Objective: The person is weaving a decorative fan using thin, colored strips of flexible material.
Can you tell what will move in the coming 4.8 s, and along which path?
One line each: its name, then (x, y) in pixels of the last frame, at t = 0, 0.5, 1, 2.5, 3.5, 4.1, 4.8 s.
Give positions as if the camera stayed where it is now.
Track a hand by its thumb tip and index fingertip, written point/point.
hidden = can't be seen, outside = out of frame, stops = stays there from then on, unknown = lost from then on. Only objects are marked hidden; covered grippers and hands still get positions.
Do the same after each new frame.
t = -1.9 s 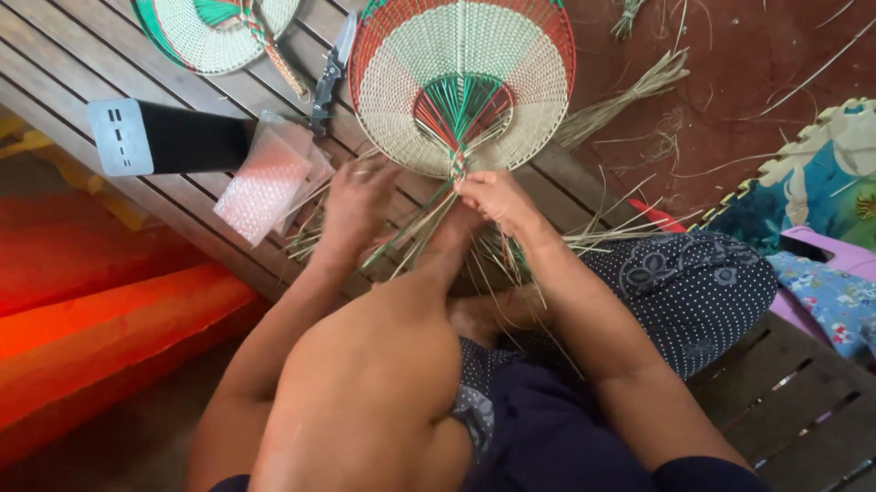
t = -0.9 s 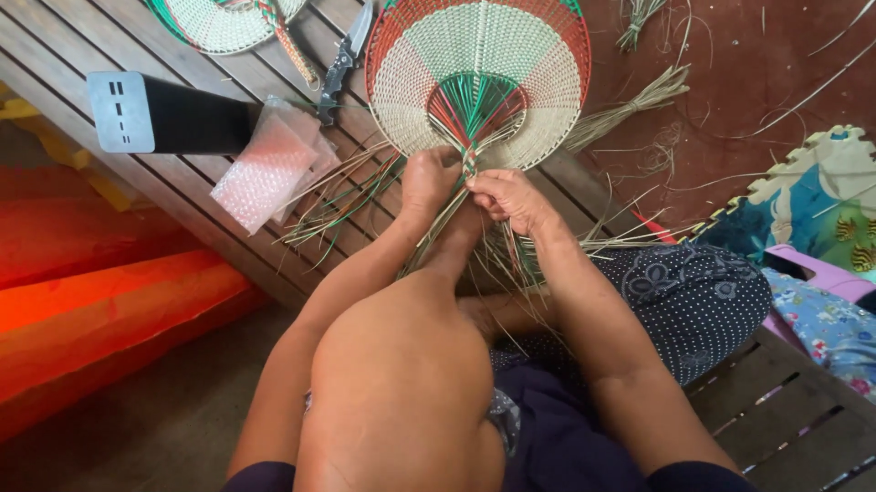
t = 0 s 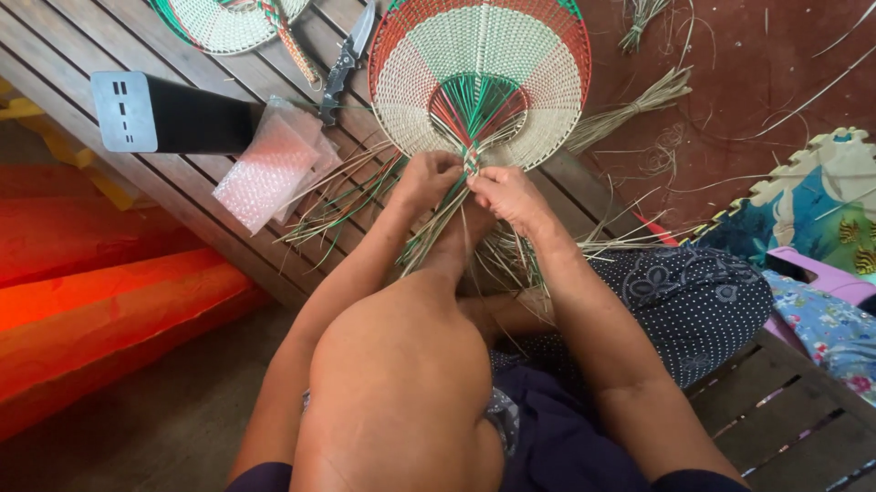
left hand: (463, 174)/(466, 167) (470, 212)/(472, 196) (458, 214)/(461, 199) (458, 201)/(465, 183) (458, 205)/(461, 192) (460, 184)/(462, 181) (451, 197)/(456, 193)

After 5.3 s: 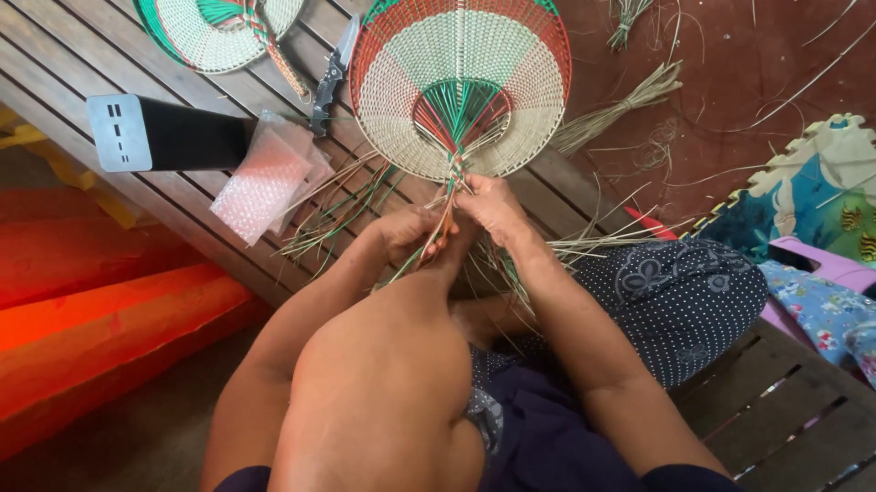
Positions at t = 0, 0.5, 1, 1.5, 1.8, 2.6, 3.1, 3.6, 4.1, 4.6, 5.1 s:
left hand: (450, 223)/(451, 230) (447, 208)/(445, 220) (455, 189)/(456, 191) (457, 199)/(458, 192) (454, 193)/(452, 190) (455, 192)/(457, 192) stops
right hand: (446, 198)/(442, 186) (453, 198)/(457, 187) (457, 204)/(457, 182) (452, 205)/(456, 179) (456, 207)/(466, 184) (495, 251)/(491, 251) (566, 237)/(588, 214) (469, 207)/(461, 199) (471, 201)/(469, 196) (465, 205)/(466, 205) (463, 208)/(465, 217)

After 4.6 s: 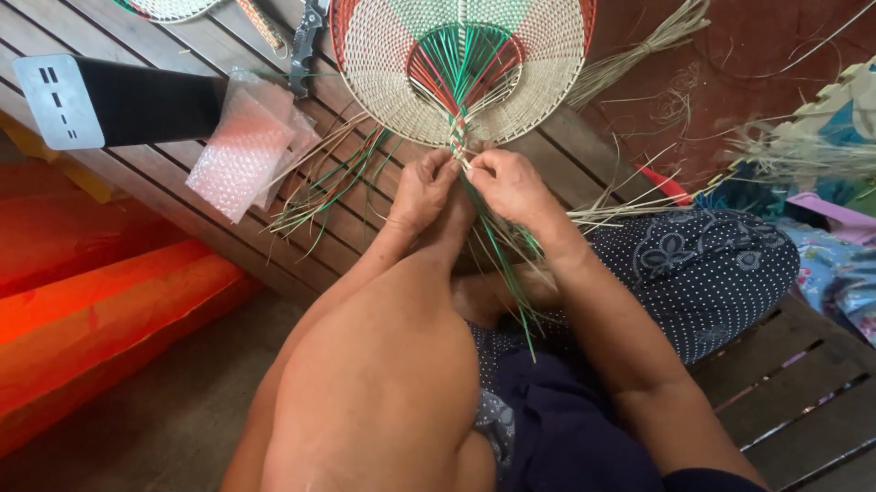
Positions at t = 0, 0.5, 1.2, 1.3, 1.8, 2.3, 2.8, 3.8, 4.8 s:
right hand: (468, 172)/(468, 172) (466, 176)/(468, 185) (459, 159)/(476, 160) (465, 160)/(476, 160) (479, 151)/(477, 147) (466, 169)/(462, 164) (475, 182)/(474, 178) (467, 162)/(468, 156) (447, 215)/(450, 218)

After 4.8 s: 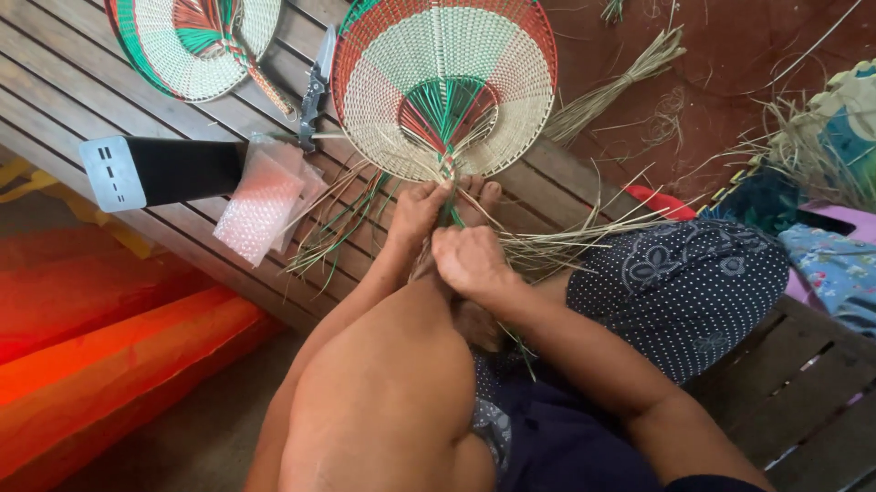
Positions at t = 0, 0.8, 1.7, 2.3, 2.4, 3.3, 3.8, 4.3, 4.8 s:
left hand: (446, 187)/(446, 200) (442, 194)/(445, 202) (449, 195)/(454, 192) (448, 197)/(451, 194) (447, 200)/(450, 195) (439, 208)/(442, 193) (375, 241)/(378, 210) (451, 176)/(448, 173) (432, 185)/(431, 180)
right hand: (443, 244)/(446, 247) (431, 198)/(428, 183) (431, 222)/(448, 196) (460, 215)/(453, 206) (460, 220)/(457, 216) (451, 197)/(452, 191) (448, 196)/(449, 200) (451, 196)/(449, 195) (450, 191)/(448, 192)

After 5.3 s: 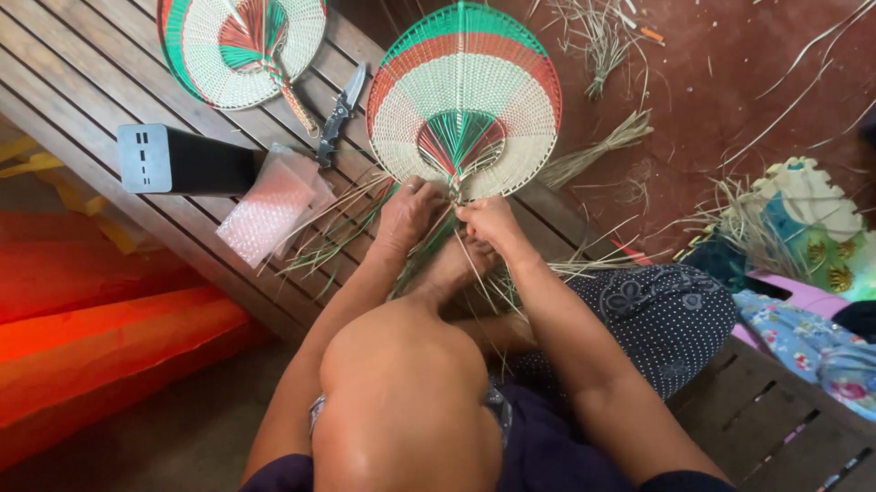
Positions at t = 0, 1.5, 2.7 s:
right hand: (452, 212)/(459, 226) (457, 180)/(448, 183) (459, 188)/(457, 198)

